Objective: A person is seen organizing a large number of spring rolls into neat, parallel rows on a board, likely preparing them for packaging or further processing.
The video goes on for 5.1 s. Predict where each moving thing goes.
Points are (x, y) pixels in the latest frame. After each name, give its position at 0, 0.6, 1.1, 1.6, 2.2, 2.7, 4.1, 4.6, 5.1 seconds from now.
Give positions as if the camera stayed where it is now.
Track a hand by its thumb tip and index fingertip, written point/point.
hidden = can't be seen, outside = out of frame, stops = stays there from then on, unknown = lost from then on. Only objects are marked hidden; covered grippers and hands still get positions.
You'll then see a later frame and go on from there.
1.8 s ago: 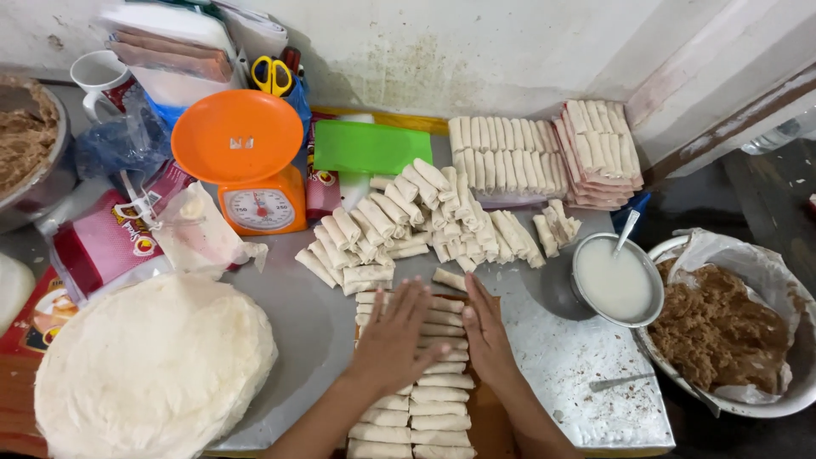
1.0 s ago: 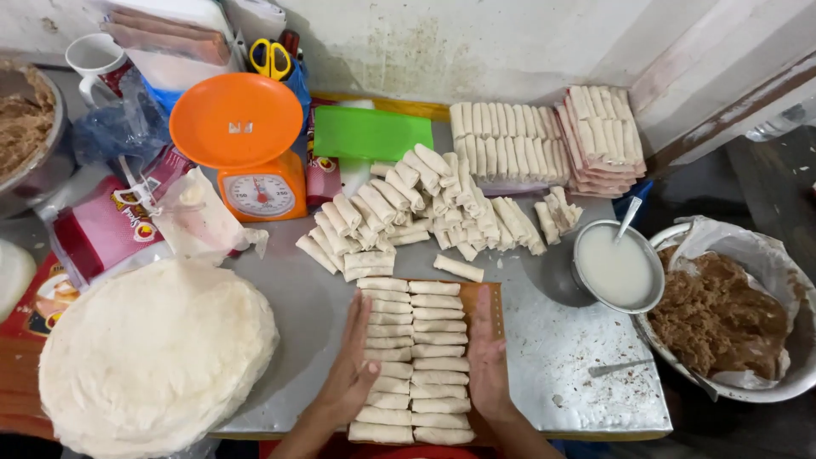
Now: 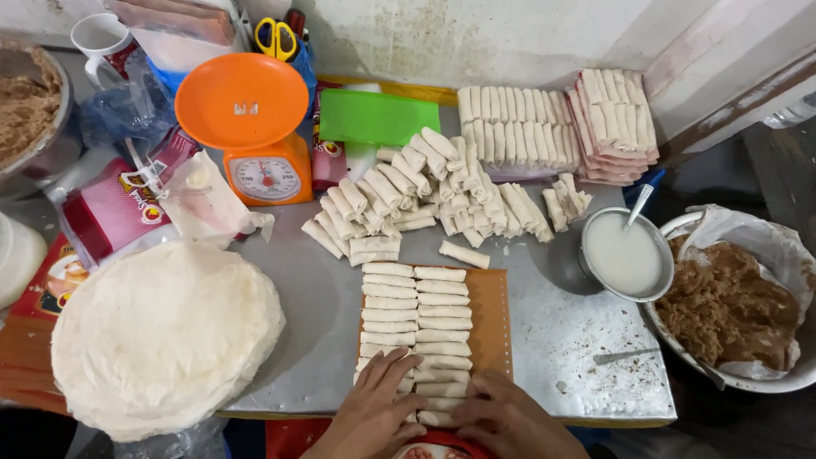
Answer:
spring roll: (464, 255) (464, 255) (464, 255) (464, 255) (464, 255) (464, 255) (463, 252) (453, 293) (436, 282)
spring roll: hidden hidden hidden hidden hidden hidden hidden (351, 199) (397, 286)
left hand: (425, 427)/(429, 406) (419, 401)/(413, 387) (404, 387)/(402, 370) (403, 387)/(402, 369) (397, 384)/(398, 375) (400, 387)/(398, 383) (364, 255)/(366, 246) (365, 206)/(350, 190) (385, 281)/(398, 269)
right hand: (451, 430)/(450, 423) (454, 394)/(449, 378) (446, 366)/(441, 349) (444, 331)/(443, 316) (435, 332)/(435, 333) (420, 395)/(422, 391) (478, 260)/(483, 252) (474, 311)/(475, 299) (437, 315)/(443, 288)

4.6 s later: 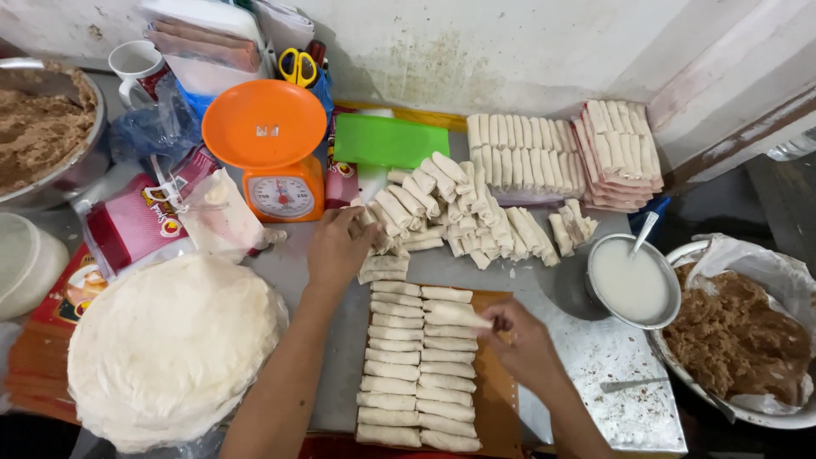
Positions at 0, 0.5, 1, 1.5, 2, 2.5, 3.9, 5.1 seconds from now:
spring roll: (459, 315) (444, 303) (437, 347) (438, 375) (390, 424) (396, 426) (396, 426) hidden
spring roll: (362, 219) (405, 305) (397, 401) (389, 440) stops
spring roll: (383, 275) (383, 275) (383, 275) (383, 275) (383, 275) (382, 277) (398, 411) hidden
spring roll: (385, 264) (385, 264) (385, 264) (385, 264) (385, 264) (385, 264) (398, 269) (391, 390)
left hand: (375, 227)/(361, 210) (393, 300)/(406, 289) (383, 409)/(390, 391) (386, 450)/(388, 437) (385, 446)/(387, 435) (385, 446)/(389, 419) (389, 444)/(395, 397) (396, 448)/(395, 389)
right hand: (479, 333)/(481, 321) (443, 336)/(450, 309) (441, 391)/(429, 357) (445, 390)/(437, 373) (409, 439)/(404, 420) (407, 277)/(400, 258) (414, 276)/(412, 262) (344, 246)/(348, 214)

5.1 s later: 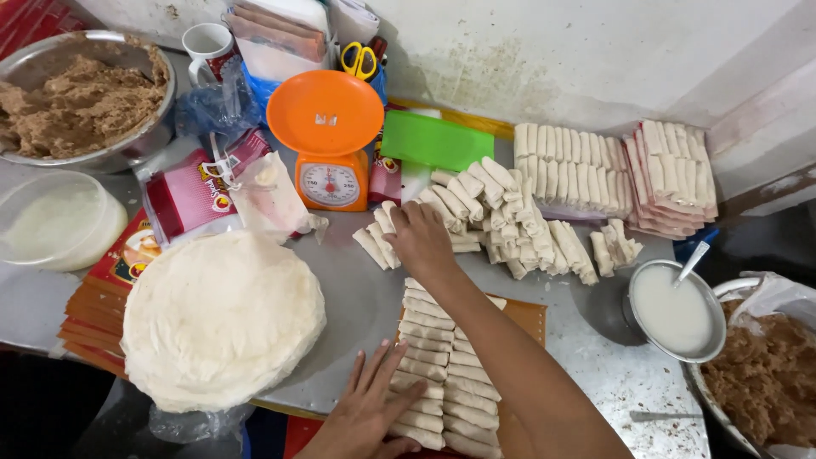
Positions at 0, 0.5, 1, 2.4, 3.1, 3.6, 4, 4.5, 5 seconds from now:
spring roll: (393, 214) (420, 365) (431, 373) hidden hidden hidden hidden hidden hidden
spring roll: hidden hidden hidden (474, 349) (427, 348) (418, 356) (417, 354) (415, 351) hidden
left hand: (421, 444)/(426, 385) (426, 441)/(430, 383) (419, 428)/(428, 371) (453, 455)/(437, 371) (450, 452)/(437, 361) (430, 447)/(391, 358) (424, 443)/(398, 365) (428, 437)/(398, 361) (455, 449)/(435, 355)
right hand: (386, 239)/(394, 209) (435, 373)/(428, 359) (419, 260)/(416, 247) (490, 363)/(479, 338) (437, 363)/(433, 345) (426, 378)/(425, 354) (426, 373)/(424, 349) (424, 425)/(428, 346) (443, 334)/(437, 304)

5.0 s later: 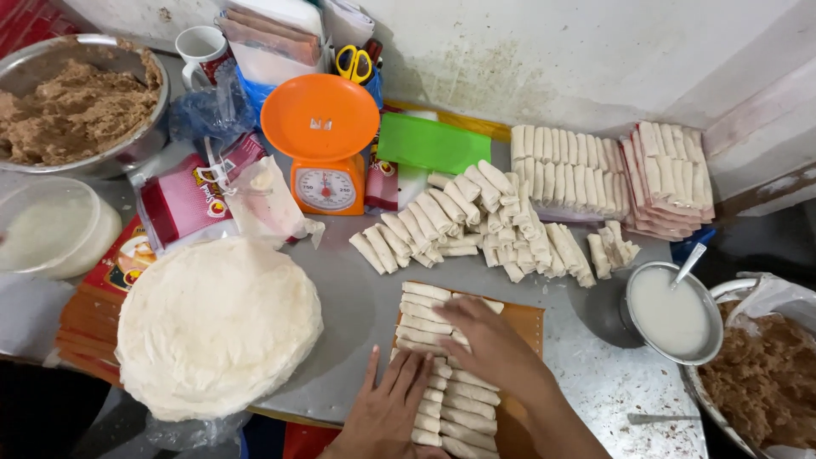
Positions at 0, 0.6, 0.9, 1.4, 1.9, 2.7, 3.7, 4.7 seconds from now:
spring roll: (396, 241) (394, 239) (413, 337) (406, 335) hidden hidden hidden hidden
spring roll: (367, 252) (367, 252) (367, 252) (367, 252) (410, 308) (422, 323) hidden hidden
spring roll: hidden hidden hidden hidden hidden (432, 212) (427, 312) (428, 320)
left hand: (452, 454)/(432, 360) (458, 446)/(433, 360) (455, 443)/(427, 361) (459, 434)/(426, 348) (457, 430)/(434, 354) (466, 417)/(435, 336) (472, 404)/(439, 323) (471, 400)/(440, 325)
right hand: (439, 339)/(433, 308) (399, 259)/(404, 258) (431, 349)/(431, 344) (401, 286)/(397, 286) (434, 317)/(425, 304) (456, 234)/(435, 219) (466, 326)/(443, 309) (438, 226)/(436, 218)

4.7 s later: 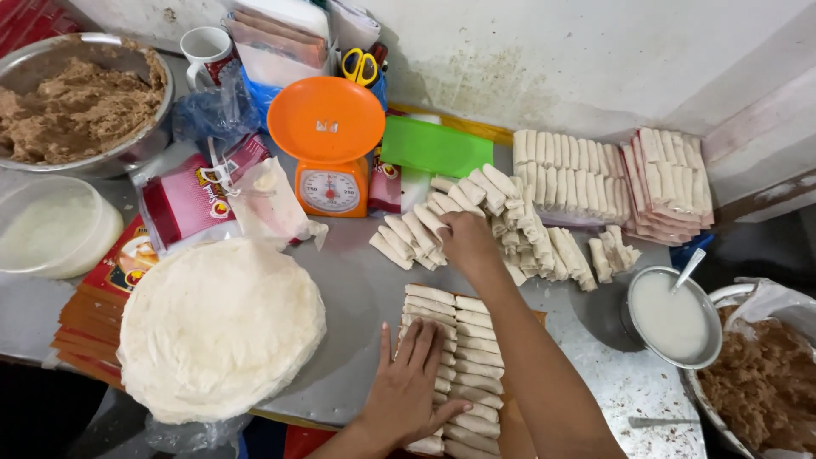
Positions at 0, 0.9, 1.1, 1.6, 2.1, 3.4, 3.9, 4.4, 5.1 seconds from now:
spring roll: hidden hidden (433, 224) (427, 302) (419, 302) hidden hidden hidden hidden
spring roll: hidden hidden hidden hidden hidden (416, 228) (459, 256) (521, 354) (491, 422)
spring roll: (390, 250) (390, 250) (390, 250) (390, 250) (390, 250) (390, 250) (386, 245) (422, 273) outside
left hand: (474, 404)/(444, 330) (475, 387)/(443, 316) (476, 387)/(442, 314) (476, 384)/(443, 320) (474, 372)/(440, 304) (475, 360)/(445, 297) (394, 271)/(390, 242) (408, 285)/(411, 272) outside/(477, 449)
right hand: (442, 230)/(439, 222) (423, 266)/(421, 240) (447, 250)/(434, 238) (447, 309)/(440, 298) (401, 246)/(411, 231) (397, 264)/(408, 244) (474, 268)/(473, 259) (539, 366)/(528, 352) (506, 433)/(493, 413)

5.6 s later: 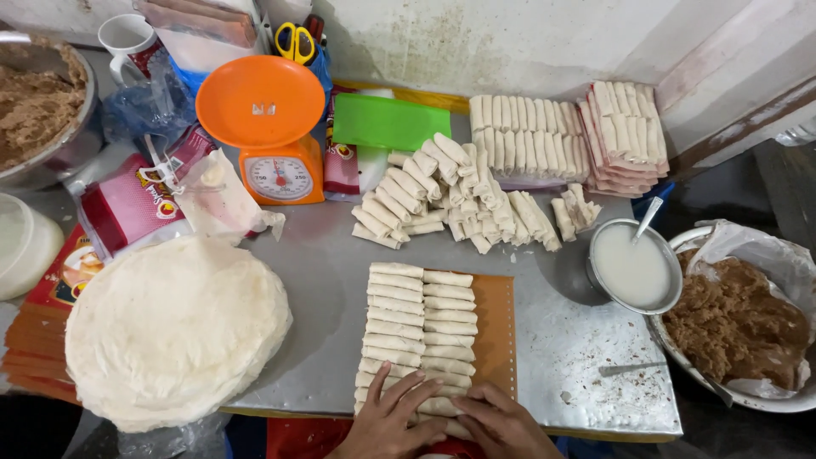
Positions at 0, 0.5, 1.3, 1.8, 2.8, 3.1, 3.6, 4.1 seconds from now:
spring roll: (441, 407) (457, 414) hidden hidden hidden hidden hidden hidden
spring roll: hidden hidden (375, 231) (375, 231) (448, 379) (456, 384) stops
spring roll: hidden hidden hidden hidden (386, 227) (386, 227) (411, 238) (454, 364)
left hand: (451, 435)/(438, 426) (450, 423)/(447, 410) (461, 436)/(460, 401) (450, 435)/(449, 395) (456, 438)/(457, 388) (454, 436)/(446, 381) (453, 436)/(445, 374) (460, 435)/(452, 379)
right hand: (460, 421)/(447, 397) (404, 267)/(400, 259) (479, 398)/(462, 380) (457, 349)/(447, 326) (469, 388)/(454, 364) (454, 341)/(443, 340) (434, 250)/(429, 237) (476, 377)/(466, 358)

